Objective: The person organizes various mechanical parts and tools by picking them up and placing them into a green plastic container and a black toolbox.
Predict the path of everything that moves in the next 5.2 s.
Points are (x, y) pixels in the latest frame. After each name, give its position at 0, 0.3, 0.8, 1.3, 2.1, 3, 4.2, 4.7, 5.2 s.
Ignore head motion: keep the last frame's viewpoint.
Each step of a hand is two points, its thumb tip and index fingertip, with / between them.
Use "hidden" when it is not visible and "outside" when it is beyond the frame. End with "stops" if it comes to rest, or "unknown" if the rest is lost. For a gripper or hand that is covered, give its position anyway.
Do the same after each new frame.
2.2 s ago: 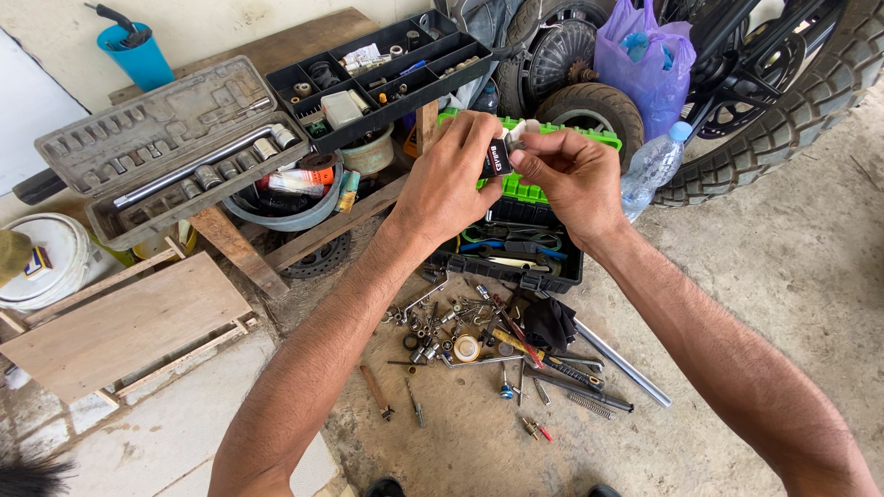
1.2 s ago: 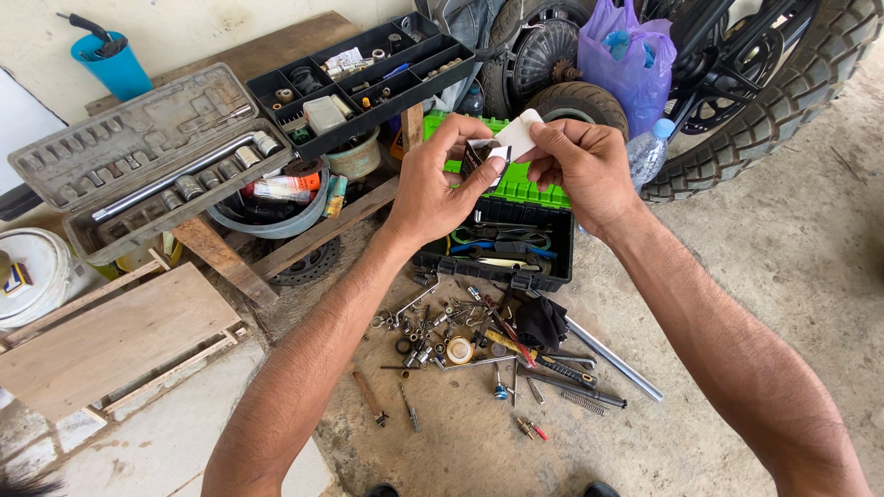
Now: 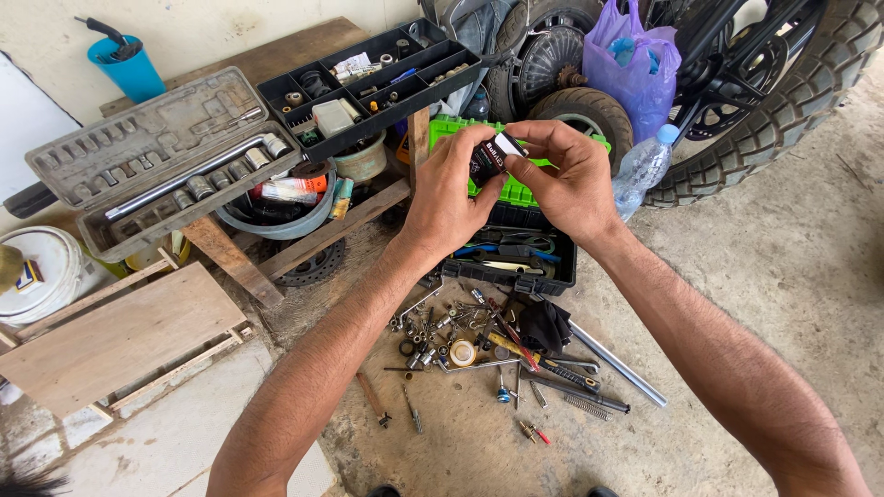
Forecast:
small black cardboard box: (490, 157) (494, 158) (491, 151) (533, 161) (643, 214) (447, 152) (444, 64) (439, 84) (441, 77)
left hand: (501, 180)/(490, 131) (503, 180)/(492, 131) (499, 169)/(485, 119) (528, 179)/(519, 127) (611, 252)/(582, 200) (449, 209)/(439, 152) (408, 151)/(408, 137) (412, 162)/(413, 157) (412, 158)/(413, 151)
right hand: (511, 162)/(510, 133) (522, 150)/(522, 127) (501, 188)/(501, 124) (532, 174)/(526, 135) (620, 198)/(588, 194) (469, 205)/(453, 164) (455, 105)/(475, 87) (447, 125)/(465, 102) (457, 116)/(472, 93)

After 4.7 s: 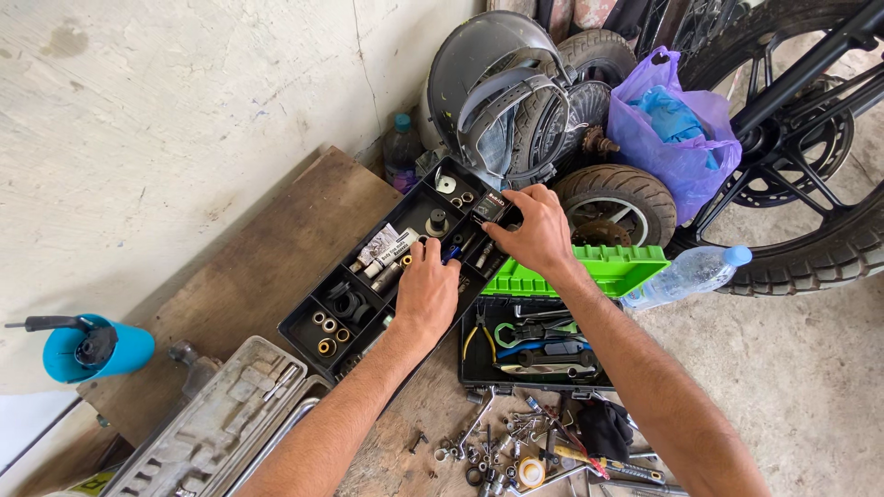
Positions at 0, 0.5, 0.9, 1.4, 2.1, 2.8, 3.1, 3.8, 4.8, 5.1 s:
small black cardboard box: (492, 207) (510, 210) stops
white thread seal tape spool: (532, 472) (532, 472) (532, 472) (532, 472) (532, 472) (532, 472) (532, 472) (530, 452) (550, 444) outside
yellow tape cover ring: (532, 472) (532, 472) (532, 472) (532, 472) (532, 472) (532, 472) (532, 472) (526, 451) (548, 440) outside
small tan round cap: (532, 472) (532, 472) (532, 472) (532, 472) (532, 472) (532, 472) (532, 472) hidden hidden outside
left hand: (448, 280)/(446, 269) (449, 278)/(448, 265) (466, 270)/(452, 253) (568, 302)/(554, 274) (649, 363)/(632, 327) (582, 382)/(576, 353) (518, 405)/(510, 387) (472, 432)/(466, 424) (545, 432)/(530, 399) (568, 471)/(549, 425)
right hand: (488, 228)/(507, 191) (506, 222)/(522, 187) (545, 243)/(561, 207) (630, 281)/(648, 245) (684, 356)/(684, 326) (629, 417)/(617, 381) (567, 435)/(559, 404) (527, 461)/(529, 426) (549, 444)/(536, 410) (590, 485)/(588, 434)

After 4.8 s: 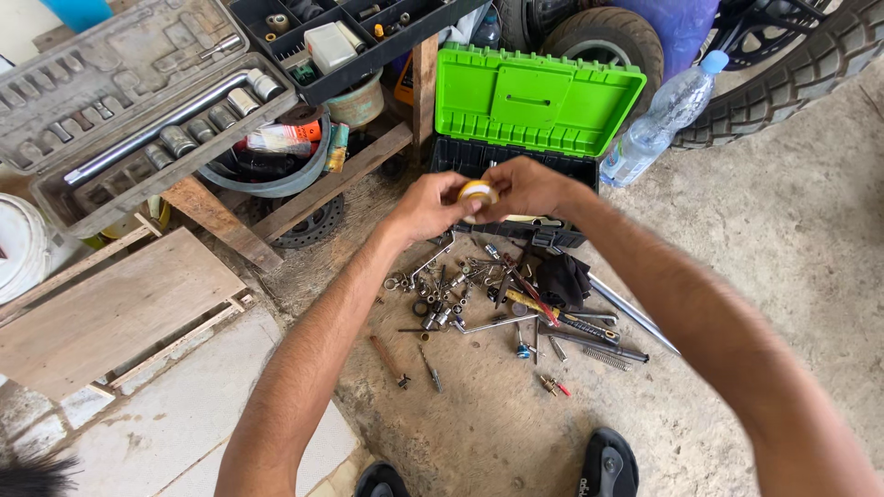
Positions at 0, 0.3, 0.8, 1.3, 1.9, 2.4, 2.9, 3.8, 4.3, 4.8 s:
white thread seal tape spool: (477, 193) (480, 163) (481, 167) (437, 178) (454, 204) (481, 150) (533, 127) (530, 139) (512, 134) (446, 119)
yellow tape cover ring: (475, 189) (477, 158) (471, 156) (438, 174) (454, 204) (481, 146) (537, 116) (546, 123) (545, 121) (575, 86)
small tan round cap: hidden (483, 166) (483, 167) (487, 170) (481, 265) stops
left hand: (480, 208)/(473, 191) (479, 175)/(473, 154) (463, 162)/(465, 161) (426, 168)/(427, 172) (442, 205)/(446, 204) (464, 151)/(464, 144) (487, 120)/(499, 110) (487, 126)/(492, 109) (494, 128)/(491, 109) (407, 83)/(460, 85)
right hand: (482, 220)/(477, 200) (497, 188)/(499, 134) (489, 190)/(480, 147) (494, 169)/(495, 162) (489, 259)/(489, 258) (496, 167)/(496, 150) (554, 140)/(542, 118) (542, 153)/(536, 137) (537, 149)/(536, 129) (586, 100)/(569, 83)

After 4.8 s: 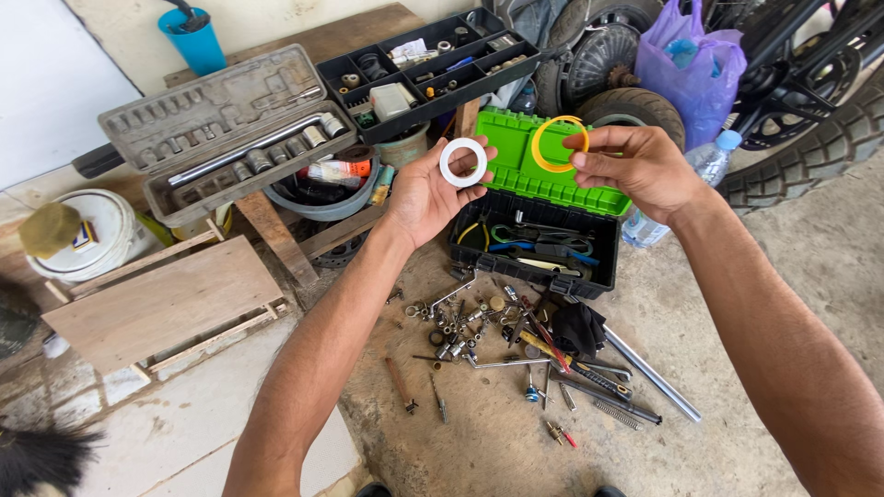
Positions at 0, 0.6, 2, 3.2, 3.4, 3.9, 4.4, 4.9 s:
white thread seal tape spool: (463, 162) (464, 173) (508, 155) (519, 163) (527, 164) (520, 167) (511, 183) (477, 246)
yellow tape cover ring: (561, 145) (545, 159) (524, 138) (521, 152) (527, 155) (521, 162) (512, 180) (477, 246)
left hand: (440, 135)/(481, 140) (453, 159)/(476, 144) (502, 152)/(498, 137) (505, 155)/(511, 152) (513, 164)/(513, 152) (507, 164)/(509, 158) (494, 168)/(504, 175) (476, 223)/(482, 230)
right hand: (579, 158)/(569, 145) (566, 170)/(555, 155) (537, 164)/(547, 141) (535, 171)/(532, 141) (543, 168)/(537, 141) (535, 172)/(531, 149) (526, 187)/(521, 170) (541, 270)/(544, 254)

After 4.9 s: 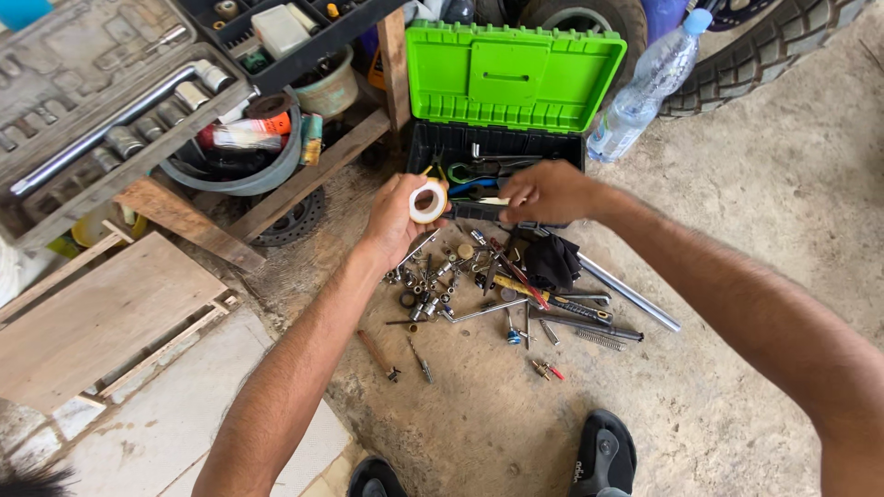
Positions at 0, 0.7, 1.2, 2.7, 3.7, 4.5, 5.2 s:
white thread seal tape spool: (427, 203) (461, 198) (444, 177) (375, 161) hidden (368, 137) (370, 140)
yellow tape cover ring: (427, 203) (462, 199) (443, 178) (379, 175) (386, 132) (367, 131) (376, 131)
black cloth: (551, 262) (545, 266) (536, 255) (397, 148) (412, 180) (397, 177) (457, 188)
left hand: (421, 176)/(430, 182) (455, 174)/(467, 180) (430, 146)/(461, 152) (350, 117)/(390, 149) (370, 108)/(404, 135) (342, 110)/(377, 135) (343, 102)/(367, 103)
right hand: (505, 219)/(506, 197) (543, 265)/(556, 233) (535, 244)/(535, 231) (391, 176)/(373, 121) (418, 213)/(395, 156) (405, 206)/(383, 145) (462, 176)/(429, 158)

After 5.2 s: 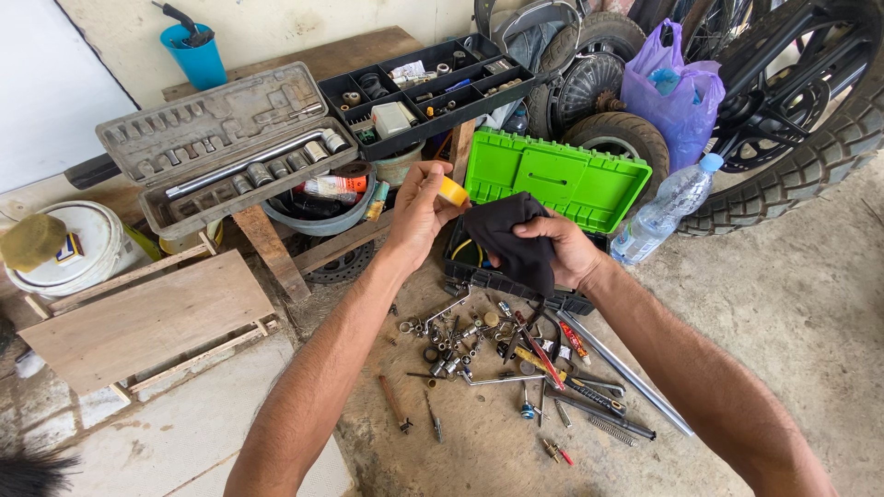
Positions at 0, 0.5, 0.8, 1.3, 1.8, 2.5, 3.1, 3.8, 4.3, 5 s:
white thread seal tape spool: (447, 197) (460, 193) (467, 192) (479, 189) (493, 186) hidden hidden hidden (453, 188) (465, 202)
yellow tape cover ring: (453, 192) (462, 183) (471, 181) (476, 180) (499, 188) (481, 196) (469, 180) (458, 183) (450, 184) (461, 198)
black cloth: (511, 237) (505, 195) (507, 188) (512, 186) (538, 178) (516, 194) (496, 214) (487, 208) (478, 214) (555, 211)
left hand: (436, 168)/(449, 172) (445, 171)/(454, 186) (455, 174)/(463, 192) (463, 173)/(473, 190) (502, 202)/(502, 199) (475, 189)/(494, 203) (457, 177)/(476, 186) (449, 172)/(484, 198) (433, 179)/(474, 194) (448, 171)/(483, 192)
right hand: (516, 229)/(490, 216) (497, 207)/(494, 167) (499, 186)/(500, 171) (506, 187)/(510, 168) (537, 165)/(518, 173) (508, 194)/(508, 164) (503, 243)/(486, 199) (494, 239)/(478, 190) (480, 243)/(478, 189) (561, 204)/(531, 192)

